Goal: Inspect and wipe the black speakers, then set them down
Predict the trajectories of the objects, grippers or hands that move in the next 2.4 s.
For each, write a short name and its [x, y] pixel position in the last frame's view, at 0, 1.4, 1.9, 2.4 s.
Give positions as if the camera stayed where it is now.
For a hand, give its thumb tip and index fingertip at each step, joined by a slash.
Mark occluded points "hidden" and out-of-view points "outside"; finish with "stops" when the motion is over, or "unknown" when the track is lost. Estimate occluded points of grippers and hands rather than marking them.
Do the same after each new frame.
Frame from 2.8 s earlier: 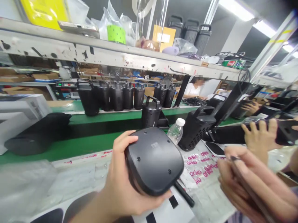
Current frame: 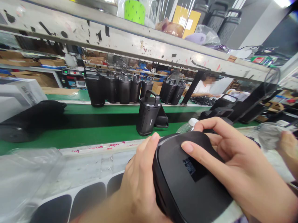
black speaker with handle: [189, 178] [180, 173] [172, 179] [167, 160]
black adhesive pad with cutout: [196, 177] [183, 172] [177, 179] [169, 158]
left hand: outside/[149, 140] [183, 201]/[159, 145] [170, 184]/[161, 145] [172, 196]/[146, 115]
right hand: [181, 144]/[191, 134] [181, 149]/[185, 132] [170, 184]/[155, 135] [188, 178]/[177, 136]

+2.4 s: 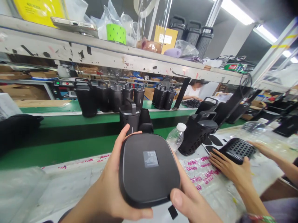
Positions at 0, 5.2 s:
black speaker with handle: [148, 170] [116, 133]
black speaker with handle: [197, 134] [177, 138]
left hand: [152, 209]/[127, 127] [124, 131]/[121, 127]
right hand: [166, 188]/[161, 144] [196, 117]/[194, 125]

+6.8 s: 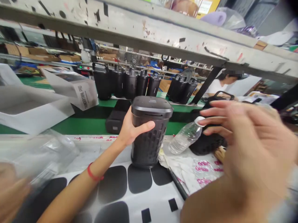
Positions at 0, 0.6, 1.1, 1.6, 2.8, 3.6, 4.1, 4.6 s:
black speaker with handle: [149, 132] [143, 129] [145, 130] [148, 130] [150, 132] [155, 133] [186, 170] [205, 180]
black adhesive pad with cutout: [162, 175] [162, 175] [162, 175] [162, 175] [170, 185] [198, 196] [262, 192] [233, 182]
left hand: [155, 124]/[148, 110] [152, 118]/[138, 105] [155, 122]/[141, 105] [158, 126]/[144, 106] [163, 131]/[147, 108] [168, 139]/[149, 105] [186, 194]/[172, 126] [183, 182]/[182, 135]

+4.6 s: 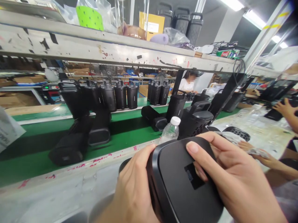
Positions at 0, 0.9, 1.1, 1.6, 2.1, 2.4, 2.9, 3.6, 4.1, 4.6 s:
black speaker with handle: [179, 183] [180, 182] [180, 182] [179, 182] [179, 182] [174, 180] [180, 181] [179, 181] [178, 180] [176, 177]
black adhesive pad with cutout: [191, 181] [189, 180] [189, 179] [186, 177] [187, 177] [194, 174] [186, 177] [183, 176] [183, 175] [178, 171]
left hand: [165, 190]/[153, 145] [166, 189]/[154, 146] [167, 190]/[154, 146] [167, 187]/[153, 147] [173, 194]/[153, 146] [180, 199]/[150, 145] [168, 193]/[154, 146] [169, 194]/[153, 145] [167, 190]/[153, 145] unknown
right hand: [185, 142]/[192, 159] [188, 145]/[194, 163] [185, 146]/[192, 161] [183, 145]/[190, 156] [187, 145]/[194, 161] [193, 137]/[199, 153] [186, 144]/[191, 161] [183, 147]/[190, 158] [180, 146]/[186, 154] [177, 141]/[181, 149]

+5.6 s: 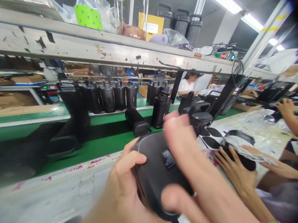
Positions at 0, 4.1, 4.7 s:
black speaker with handle: [159, 177] [120, 133] [91, 133]
left hand: [167, 192]/[146, 157] [129, 152]/[94, 115] [103, 125]/[72, 109]

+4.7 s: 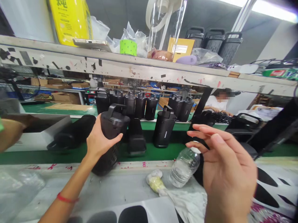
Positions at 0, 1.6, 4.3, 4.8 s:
black speaker with handle: [110, 141] [102, 132] stops
black speaker with handle: [164, 128] [164, 128] [127, 169] [127, 168]
right hand: [213, 134]/[203, 131] [262, 136]/[251, 135] [145, 211]/outside outside/[143, 222]

